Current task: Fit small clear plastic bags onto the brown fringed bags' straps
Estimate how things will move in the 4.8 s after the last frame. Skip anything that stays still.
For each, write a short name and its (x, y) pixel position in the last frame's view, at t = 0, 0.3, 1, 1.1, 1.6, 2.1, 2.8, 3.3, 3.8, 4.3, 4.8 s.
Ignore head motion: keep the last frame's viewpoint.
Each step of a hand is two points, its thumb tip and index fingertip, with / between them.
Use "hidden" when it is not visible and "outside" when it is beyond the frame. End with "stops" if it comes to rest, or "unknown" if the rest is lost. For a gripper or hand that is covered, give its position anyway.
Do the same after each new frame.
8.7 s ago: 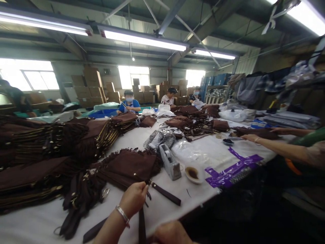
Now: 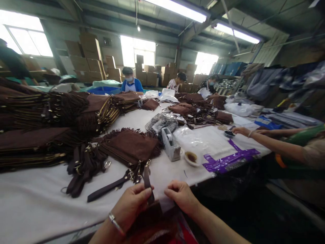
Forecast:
brown wrist strap with metal clasp: (148, 186) (155, 177) (161, 188) (160, 188) (162, 189) (157, 178) (158, 184) (160, 185) (159, 190) (151, 189) (154, 188)
small clear plastic bag: (166, 202) (167, 204) (166, 206) (166, 209) (167, 198) (158, 179) (160, 188) (162, 189) (161, 194) (152, 194) (157, 197)
left hand: (155, 191)/(156, 192) (160, 183)/(160, 179) (155, 176)/(158, 180) (153, 168)/(155, 172) (154, 169)/(156, 170) (152, 160)/(155, 164) (152, 168)/(151, 167) (155, 171)/(153, 172) (149, 171)/(150, 174) (148, 166)/(146, 171) (157, 180)/(156, 181)
right hand: (166, 191)/(168, 196) (166, 194)/(169, 199) (163, 192)/(167, 200) (164, 193)/(167, 201) (158, 169)/(161, 177) (160, 170)/(164, 175) (155, 164)/(156, 169) (153, 170)/(149, 165) (150, 169)/(148, 167) (149, 161)/(151, 165) (150, 160)/(153, 158)

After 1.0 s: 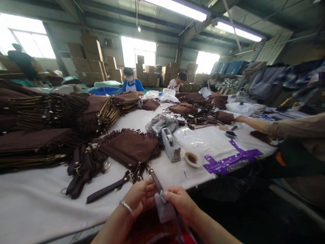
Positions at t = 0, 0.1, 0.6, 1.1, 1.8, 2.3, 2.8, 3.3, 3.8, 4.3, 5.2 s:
brown wrist strap with metal clasp: (160, 190) (159, 190) (162, 191) (157, 179) (157, 185) (159, 187) (158, 191) (150, 191) (154, 190) (153, 186) (153, 197)
small clear plastic bag: (166, 209) (165, 211) (166, 200) (158, 180) (160, 190) (162, 191) (161, 195) (152, 196) (156, 199) (156, 205) (152, 211)
left hand: (155, 177)/(157, 182) (152, 169)/(155, 173) (154, 170)/(155, 171) (152, 161)/(154, 165) (151, 170)/(151, 168) (155, 173)/(153, 173) (148, 172)/(149, 175) (148, 167)/(145, 173) (157, 182)/(156, 182) (158, 178)/(158, 184) (154, 179)/(158, 185)
right hand: (162, 195)/(166, 202) (163, 195)/(166, 204) (158, 170)/(161, 179) (160, 171)/(163, 177) (155, 165)/(156, 170) (152, 171)/(149, 166) (149, 170)/(147, 168) (149, 162)/(150, 166) (150, 161)/(152, 159) (148, 165)/(150, 165) (150, 161)/(152, 162)

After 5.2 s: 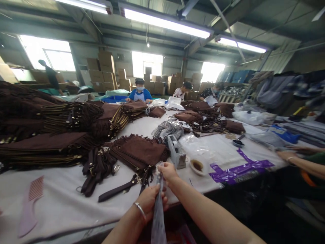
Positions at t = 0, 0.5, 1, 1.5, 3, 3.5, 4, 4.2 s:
brown wrist strap with metal clasp: (159, 200) (157, 200) (158, 192) (155, 195) hidden hidden (156, 185) (155, 189)
small clear plastic bag: (158, 213) (158, 208) (159, 207) (156, 207) hidden hidden (157, 178) (156, 192)
piece of clear tape: hidden hidden hidden hidden hidden hidden (183, 158) (167, 178)
left hand: (161, 182)/(165, 188) (159, 176)/(161, 181) (161, 178)/(161, 186) (158, 179)/(157, 188) unknown

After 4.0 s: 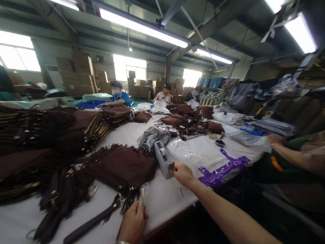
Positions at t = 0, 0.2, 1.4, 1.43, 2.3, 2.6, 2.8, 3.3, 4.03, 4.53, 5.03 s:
brown wrist strap with metal clasp: (142, 207) (142, 213) (143, 210) (143, 212) (136, 240) (139, 237) (140, 238) outside (166, 234) (165, 233) (165, 238)
small clear plastic bag: (144, 198) (142, 217) (143, 208) (144, 211) outside outside outside outside outside outside outside
piece of clear tape: (172, 167) (155, 196) (145, 200) (145, 201) (144, 208) (144, 209) (144, 209) (143, 213) hidden hidden hidden
left hand: (142, 202)/(144, 215) (141, 205)/(145, 216) (141, 208)/(143, 207) (141, 208)/(143, 207) (142, 213)/(145, 218) (143, 212)/(142, 228) (144, 212)/(143, 228) (145, 215)/(146, 228) (145, 217)/(146, 222) (147, 218)/(145, 225) (144, 218)/(144, 229)
right hand: (174, 175)/(171, 176) (159, 195)/(159, 202) (148, 208)/(147, 209) (148, 208)/(147, 209) (148, 214)/(145, 210) (150, 217)/(147, 210) (149, 217)/(147, 210) (146, 220)/(144, 214) (150, 212)/(152, 217) (149, 216)/(148, 223) (147, 215)/(152, 221)

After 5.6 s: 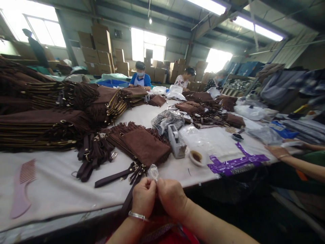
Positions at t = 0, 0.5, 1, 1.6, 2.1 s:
brown wrist strap with metal clasp: (158, 193) (169, 200) (171, 185) (182, 193) (185, 194)
small clear plastic bag: (156, 184) (173, 210) (171, 186) (193, 206) (188, 197)
brown wrist strap with metal clasp: (129, 199) (129, 199) (130, 195) (146, 194) (147, 195)
left hand: (155, 181)/(156, 187) (164, 194)/(169, 195) (144, 172)/(143, 173) (150, 171)/(154, 172) (153, 173)/(155, 173)
right hand: (160, 187)/(158, 191) (160, 186)/(162, 187) (169, 185)/(170, 183) (183, 198)/(179, 195) (203, 212)/(203, 209)

